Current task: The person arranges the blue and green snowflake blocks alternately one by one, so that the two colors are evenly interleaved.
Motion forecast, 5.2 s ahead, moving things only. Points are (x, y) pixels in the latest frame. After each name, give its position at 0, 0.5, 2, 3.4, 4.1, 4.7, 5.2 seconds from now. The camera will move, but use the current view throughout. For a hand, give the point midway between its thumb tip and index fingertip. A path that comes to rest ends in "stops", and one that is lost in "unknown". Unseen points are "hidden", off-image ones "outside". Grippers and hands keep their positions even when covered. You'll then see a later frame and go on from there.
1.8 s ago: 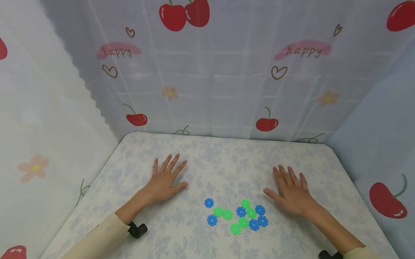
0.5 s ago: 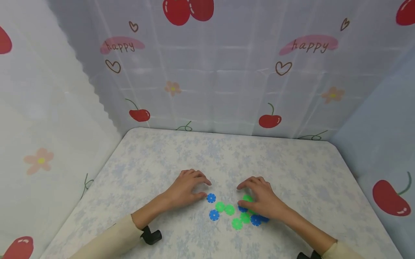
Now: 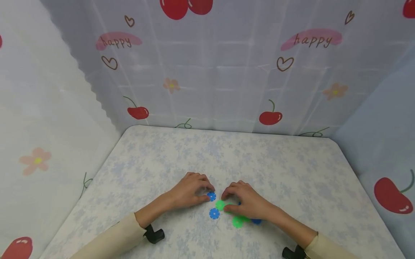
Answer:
blue snowflake block: (212, 196) (212, 197) (208, 187) (197, 167) (193, 160) (189, 159) (187, 159)
left hand: (214, 196) (215, 197) (209, 184) (197, 165) (193, 157) (189, 156) (188, 157)

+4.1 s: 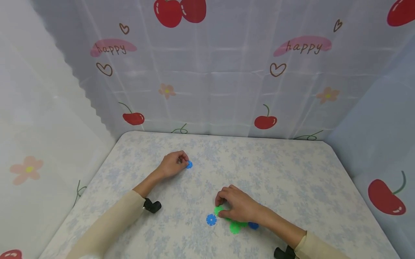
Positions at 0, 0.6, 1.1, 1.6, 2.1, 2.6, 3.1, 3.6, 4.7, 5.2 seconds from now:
green snowflake block: (218, 211) (218, 211) (218, 211) (217, 207) (215, 201) (212, 197) (209, 191) (206, 188) (198, 175) (194, 170)
right hand: (219, 211) (219, 211) (219, 211) (218, 208) (216, 202) (213, 198) (210, 193) (207, 189) (199, 176) (195, 170)

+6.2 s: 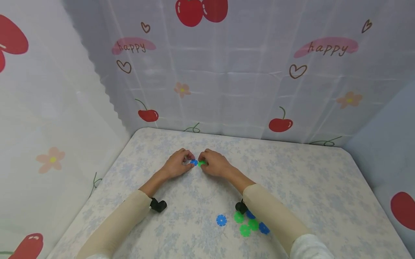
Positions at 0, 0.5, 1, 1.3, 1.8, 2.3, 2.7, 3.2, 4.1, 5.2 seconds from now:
blue snowflake block: (221, 220) (221, 220) (221, 220) (221, 220) (221, 220) (222, 219) (221, 217) (220, 208) (219, 200) (216, 185)
left hand: (195, 162) (196, 163) (196, 162) (199, 163) (204, 164) stops
right hand: (202, 164) (202, 163) (212, 179) (217, 192) (221, 210) (224, 221) (223, 218) (223, 208) (221, 199) (219, 183)

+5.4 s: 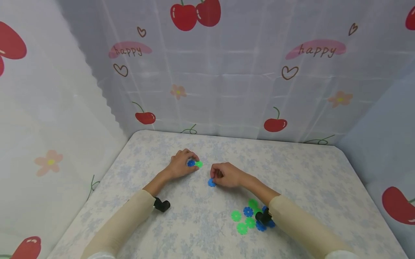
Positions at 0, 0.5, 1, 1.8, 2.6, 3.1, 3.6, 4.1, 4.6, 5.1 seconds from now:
blue snowflake block: (212, 183) (210, 178) (208, 170) (207, 166) stops
green snowflake block: (237, 217) (237, 217) (237, 217) (237, 217) (237, 217) (237, 217) (237, 217) (236, 215) (235, 213) (232, 207)
left hand: (200, 164) (200, 164) (200, 164) (200, 164) (200, 164) (202, 164) (208, 164) stops
right hand: (214, 180) (213, 175) (210, 167) (207, 166) (211, 168) (227, 190) (237, 211) (238, 216) (237, 214) (234, 208)

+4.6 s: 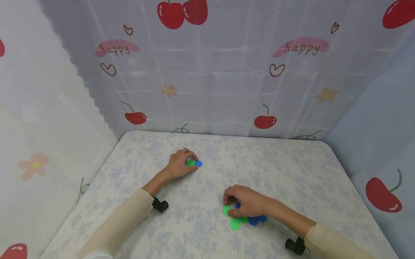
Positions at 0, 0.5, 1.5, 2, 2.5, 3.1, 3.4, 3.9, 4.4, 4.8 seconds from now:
green snowflake block: (226, 210) (224, 204) (220, 190) (217, 185) (213, 178) (208, 170) (207, 166) stops
right hand: (229, 211) (225, 204) (222, 189) (219, 183) (215, 176) (210, 167) (209, 164) stops

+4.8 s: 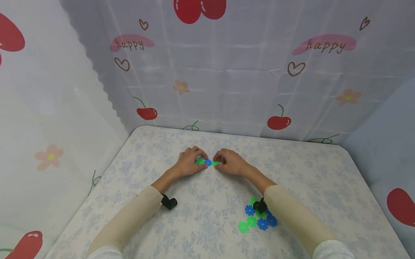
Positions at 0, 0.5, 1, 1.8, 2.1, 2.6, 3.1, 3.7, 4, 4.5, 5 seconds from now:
blue snowflake block: (250, 210) (250, 210) (250, 210) (250, 209) (250, 209) (250, 209) (247, 202) (244, 195) (241, 191) (238, 186) (232, 178)
left hand: (209, 162) (210, 163) (216, 164) stops
right hand: (216, 164) (225, 169) (239, 187) (253, 210) (253, 211) (252, 210) (250, 203) (246, 195) (244, 192) (240, 186) (235, 178)

